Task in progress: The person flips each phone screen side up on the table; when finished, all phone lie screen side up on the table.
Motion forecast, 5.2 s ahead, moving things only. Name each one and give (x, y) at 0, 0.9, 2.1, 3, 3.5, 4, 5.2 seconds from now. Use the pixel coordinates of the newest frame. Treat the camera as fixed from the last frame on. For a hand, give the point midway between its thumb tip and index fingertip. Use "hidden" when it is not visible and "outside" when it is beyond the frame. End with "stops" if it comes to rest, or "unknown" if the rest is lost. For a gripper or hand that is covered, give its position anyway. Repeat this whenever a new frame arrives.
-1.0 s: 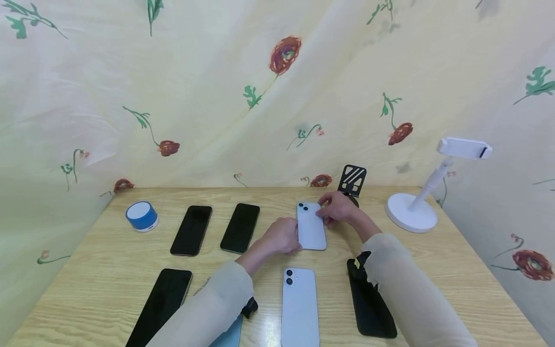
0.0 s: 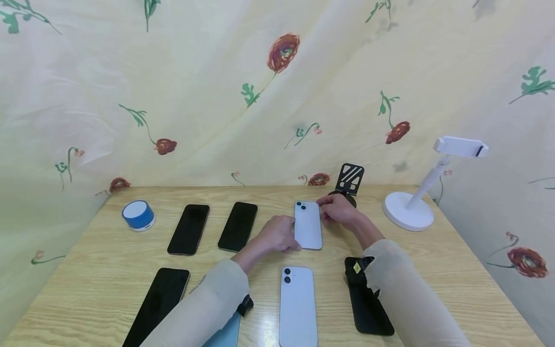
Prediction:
pale blue-white phone with diagonal cameras: (308, 225) (309, 225) (310, 226) (308, 225) (307, 224) (305, 222) (296, 225)
left hand: (307, 237) (307, 233) (311, 239) (316, 234) (315, 235) (312, 230) (299, 226)
right hand: (328, 206) (329, 204) (329, 206) (327, 203) (325, 203) (321, 201) (314, 208)

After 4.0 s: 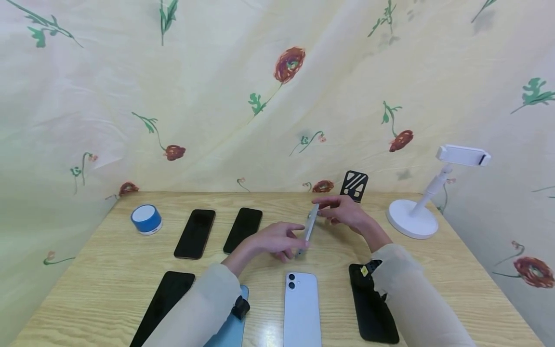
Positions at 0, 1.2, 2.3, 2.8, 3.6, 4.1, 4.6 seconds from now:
pale blue-white phone with diagonal cameras: (310, 228) (300, 231) (299, 236) stops
left hand: (316, 236) (303, 232) (296, 243) (294, 241) (294, 240) (293, 240) (274, 230)
right hand: (325, 207) (318, 215) (320, 218) (317, 219) (315, 219) (315, 218) (318, 211)

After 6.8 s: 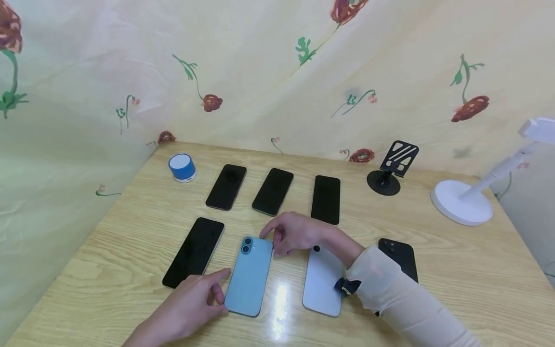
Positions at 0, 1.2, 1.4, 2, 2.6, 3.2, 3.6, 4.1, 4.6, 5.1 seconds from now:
teal blue phone: (249, 276) (250, 263) (250, 262) (250, 262) (251, 261) (252, 261) stops
left hand: (238, 291) (240, 277) (242, 274) (243, 275) (244, 274) (246, 273) (246, 274) (246, 276) (255, 282) (260, 283)
right hand: (276, 246) (280, 238) (281, 234) (283, 229) (282, 225) (280, 230) stops

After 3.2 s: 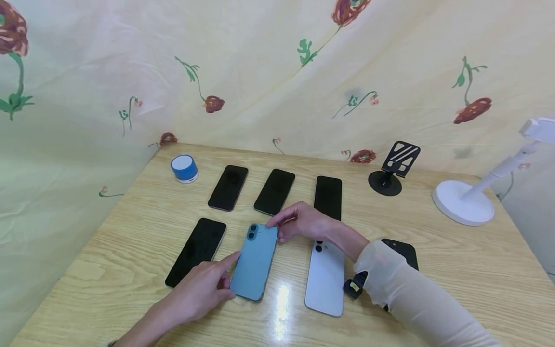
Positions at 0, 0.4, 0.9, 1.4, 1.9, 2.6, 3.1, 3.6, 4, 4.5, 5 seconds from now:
left hand: (248, 274) (248, 274) (248, 277) (258, 282) (262, 284) (263, 286) (262, 283) (257, 280) (248, 273) stops

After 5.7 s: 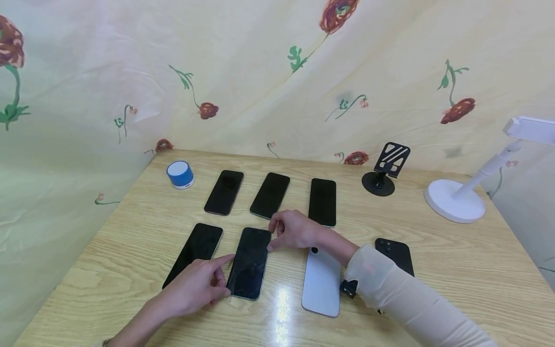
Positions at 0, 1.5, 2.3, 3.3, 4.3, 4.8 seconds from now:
left hand: (241, 275) (317, 285) (317, 284) (317, 286) stops
right hand: (278, 241) (351, 237) (347, 247) stops

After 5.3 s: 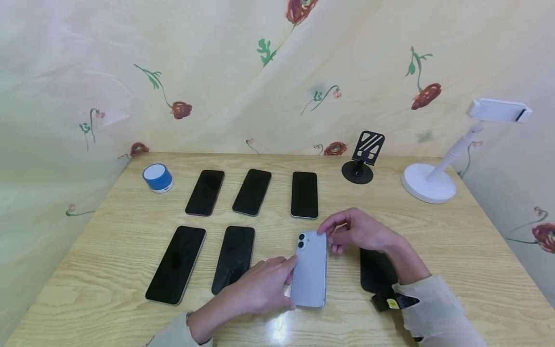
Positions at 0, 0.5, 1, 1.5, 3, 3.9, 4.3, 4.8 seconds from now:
white phone with vertical cameras: (309, 269) (309, 269) (308, 268) (307, 266) (295, 267) stops
left hand: (306, 281) (311, 286) (320, 283) (317, 281) (292, 274) stops

